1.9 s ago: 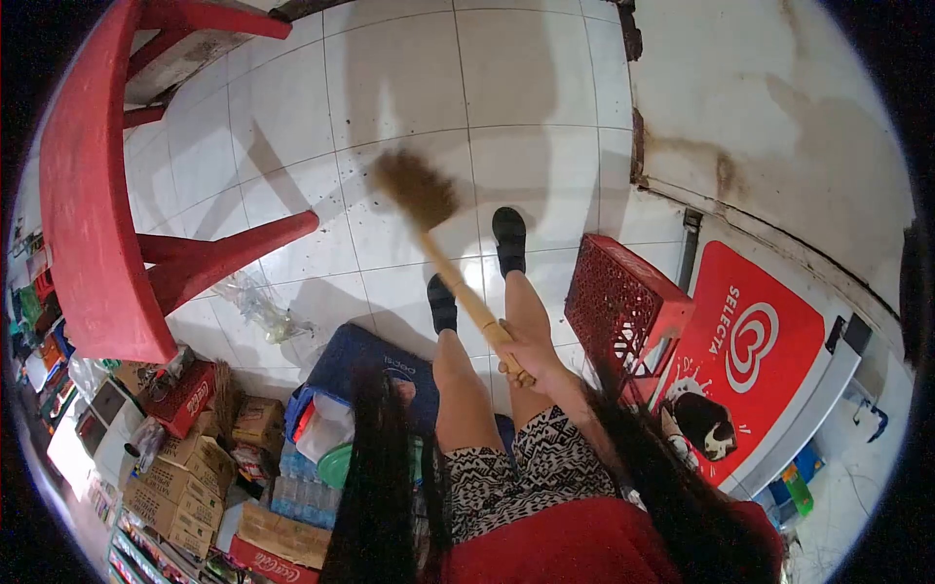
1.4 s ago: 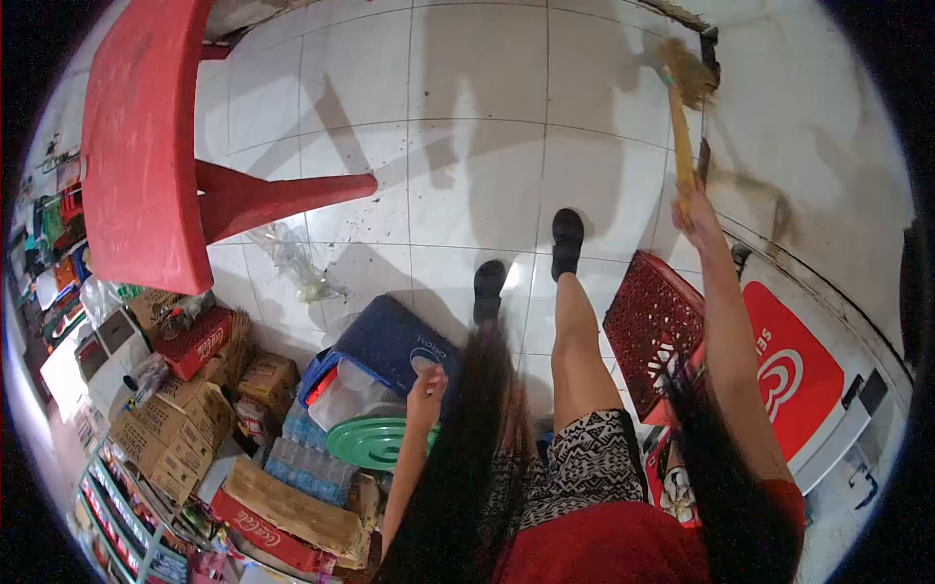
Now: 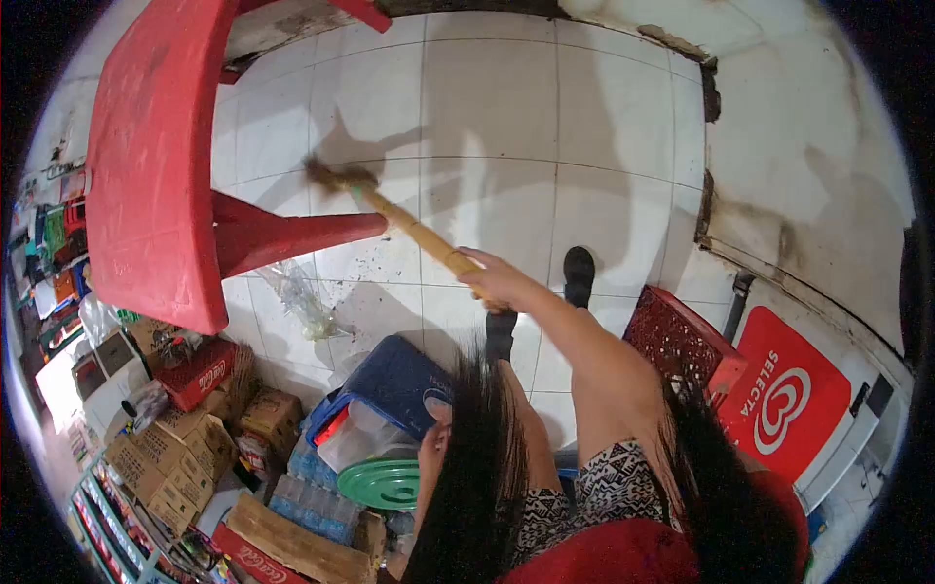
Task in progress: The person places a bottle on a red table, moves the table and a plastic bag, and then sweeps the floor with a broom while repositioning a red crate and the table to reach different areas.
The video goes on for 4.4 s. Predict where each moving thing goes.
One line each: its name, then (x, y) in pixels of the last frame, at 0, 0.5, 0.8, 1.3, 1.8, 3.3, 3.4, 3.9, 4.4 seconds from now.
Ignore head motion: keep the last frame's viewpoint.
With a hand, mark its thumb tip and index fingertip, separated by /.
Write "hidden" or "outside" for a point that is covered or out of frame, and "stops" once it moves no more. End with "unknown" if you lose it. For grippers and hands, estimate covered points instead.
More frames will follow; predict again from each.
straw broom with wooden handle: (392, 213) (689, 216) (649, 225) (617, 233) (510, 269) (333, 395) (370, 375) (329, 303) (295, 235)
red plastic table: (158, 161) (158, 161) (158, 161) (154, 254) (156, 269) (173, 275) stops
left hand: (446, 436)/(443, 427) (232, 381)/(246, 366) (170, 334)/(198, 312) (169, 301)/(186, 302) (162, 306)/(185, 296) (400, 474)/(408, 468) (400, 473)/(411, 471) (413, 466)/(398, 456) (418, 449)/(408, 434)
right hand: (466, 278)/(464, 253) (695, 262)/(694, 268) (635, 281)/(638, 279) (595, 294)/(606, 289) (503, 378)/(506, 363) (407, 456)/(385, 426) (436, 467)/(434, 422) (393, 334)/(374, 306) (367, 218)/(342, 206)

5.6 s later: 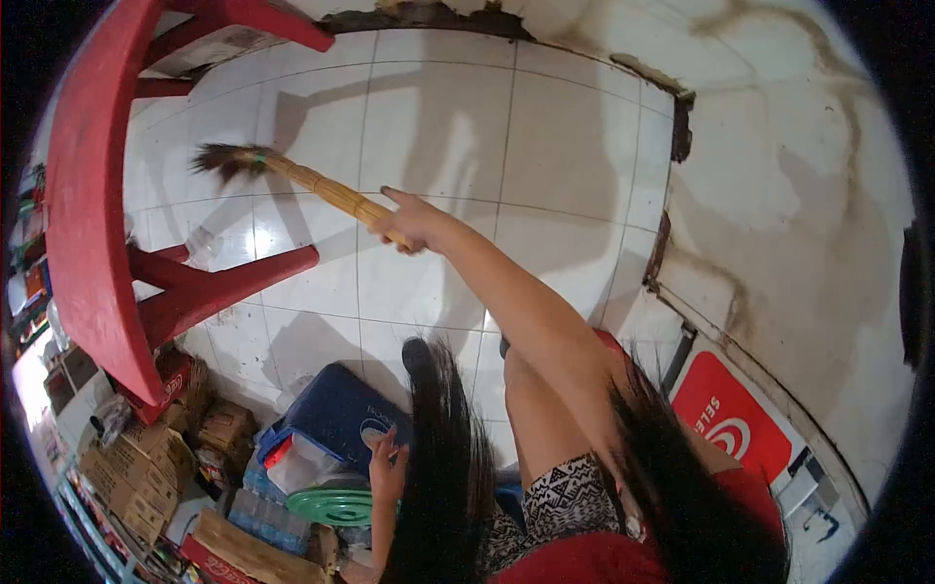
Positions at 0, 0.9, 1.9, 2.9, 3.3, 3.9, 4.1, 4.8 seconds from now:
straw broom with wooden handle: (304, 177) (274, 282) (678, 262) (508, 412) (504, 417) (480, 435) (484, 425) (546, 424)
red plastic Coca-Cola crate: (611, 350) (611, 350) (611, 350) (611, 350) (610, 404) (632, 426) (621, 441) (580, 469)
left hand: (405, 449)/(393, 430) (408, 452)/(398, 427) (435, 440)/(428, 415) (502, 440)/(507, 435) (487, 447)/(490, 440) (478, 455)/(481, 441) (488, 437)/(493, 422) (520, 462)/(525, 452)
right hand: (380, 228)/(390, 192) (312, 336)/(323, 310) (687, 401)/(693, 372) (594, 461)/(605, 451) (603, 476)/(618, 469) (649, 487)/(657, 485) (625, 489)/(632, 491) (603, 502)/(593, 502)

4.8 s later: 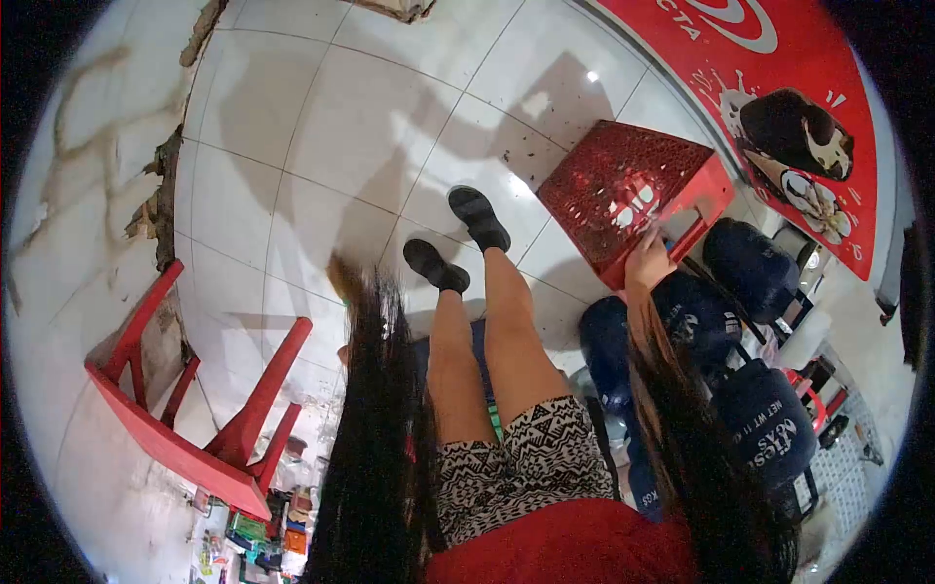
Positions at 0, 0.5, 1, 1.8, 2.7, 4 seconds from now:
straw broom with wooden handle: (346, 280) (355, 276) (376, 278) (364, 320) (337, 357) (327, 347)
red plastic Coca-Cola crate: (636, 200) (651, 250) (634, 244) (623, 246) (638, 256) (637, 223)
left hand: (374, 335)/(369, 321) (379, 324)/(381, 315) (387, 335)/(385, 322) (389, 306)/(386, 288) (383, 334)/(373, 318) (372, 315)/(364, 298)
right hand: (662, 225)/(658, 234) (694, 275)/(684, 291) (679, 300)/(685, 304) (687, 296)/(669, 290) (720, 282)/(710, 266) (693, 240)/(681, 226)

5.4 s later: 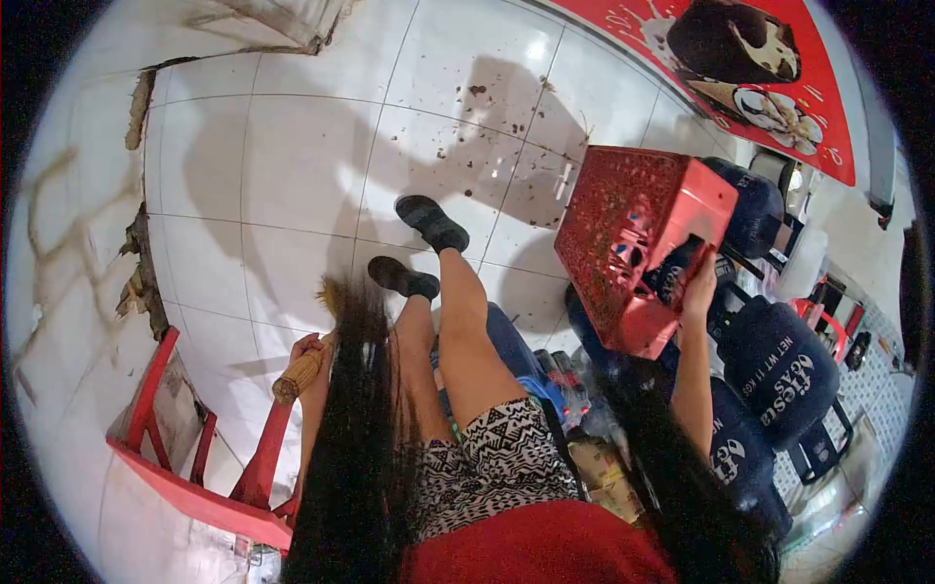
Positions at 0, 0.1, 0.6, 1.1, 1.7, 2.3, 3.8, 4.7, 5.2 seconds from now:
straw broom with wooden handle: (318, 350) (299, 375) (298, 354) (295, 390) (305, 402) (302, 362) (309, 324) (308, 373) (284, 416)
red plastic Coca-Cola crate: (643, 245) (636, 242) (625, 217) (554, 179) (521, 168) (504, 130) (611, 124) (454, 128) (197, 245)
left hand: (330, 349)/(314, 333) (332, 345)/(316, 329) (313, 364)/(296, 348) (311, 397)/(295, 385) (347, 415)/(335, 402) (336, 397)/(327, 386) (337, 384)/(325, 368) (339, 407)/(335, 395) (310, 426)/(300, 414)
right hand: (709, 250)/(685, 253) (691, 249)/(670, 249) (691, 208)/(668, 214) (580, 158)/(566, 169) (509, 124)/(515, 169) (497, 144)/(506, 142) (684, 77)/(672, 116) (408, 96)/(369, 113) (105, 294)/(116, 317)

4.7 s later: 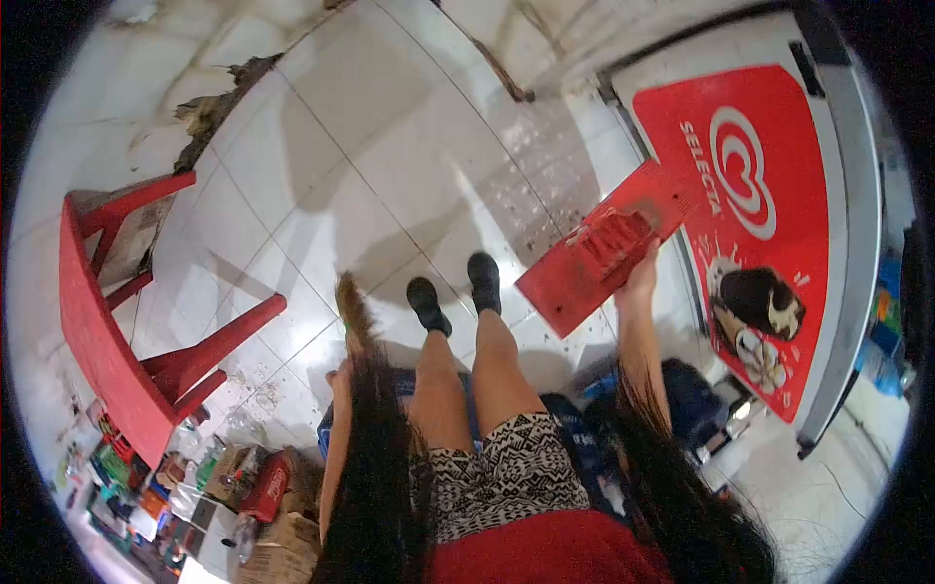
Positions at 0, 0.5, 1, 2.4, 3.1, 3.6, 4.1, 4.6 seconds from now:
straw broom with wooden handle: (352, 318) (314, 336) (263, 274) (210, 191) outside (365, 48) (412, 58) (357, 171)
red plastic Coca-Cola crate: (606, 248) (366, 143) (296, 146) (279, 128) stops
left hand: (359, 365)/(358, 353) (343, 361)/(335, 345) (293, 308)/(291, 300) (276, 175)/(273, 148) (269, 235)/(265, 224) (292, 265)/(291, 253) (266, 303)/(265, 290) (278, 330)/(280, 318)
right hand: (659, 238)/(635, 224) (367, 88)/(334, 110) (288, 91)/(275, 111) (265, 157)/(288, 176) (379, 8)/(380, 16) (394, 100)/(393, 116) (450, 126)/(448, 135) (386, 307)/(404, 297)

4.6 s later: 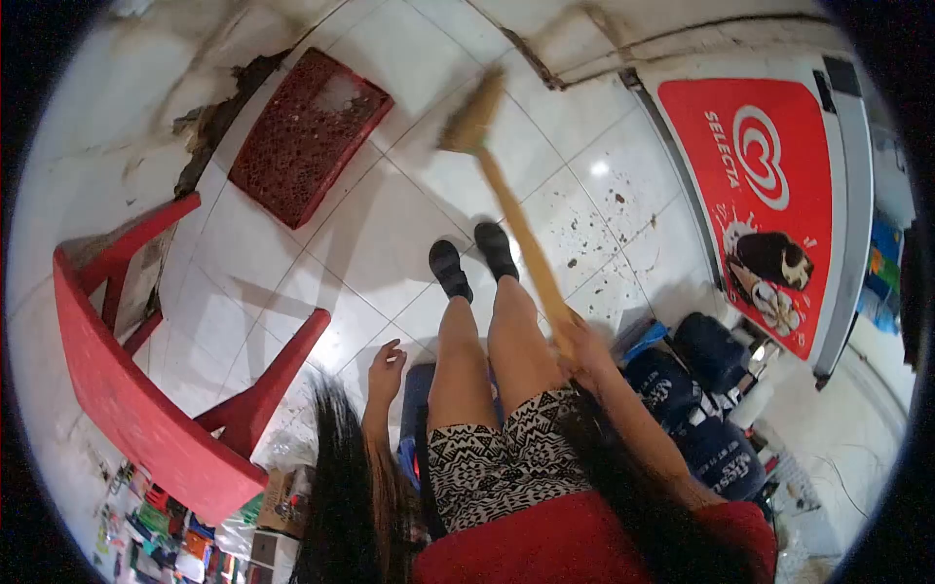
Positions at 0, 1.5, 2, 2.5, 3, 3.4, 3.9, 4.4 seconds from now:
straw broom with wooden handle: (500, 190) (671, 295) (670, 189) (707, 276) (639, 308) (708, 329) (621, 350) (704, 372)
left hand: (405, 355)/(399, 342) (469, 300)/(462, 293) (460, 304)/(453, 293) (513, 317)/(500, 304) (484, 307)/(491, 293) (490, 323)/(497, 304) (465, 300)/(462, 287) (495, 343)/(492, 316)
right hand: (565, 318)/(563, 305) (664, 400)/(653, 392) (670, 246)/(663, 244) (697, 339)/(687, 336) (627, 374)/(620, 373) (698, 388)/(690, 382) (620, 401)/(614, 397) (694, 417)/(685, 418)

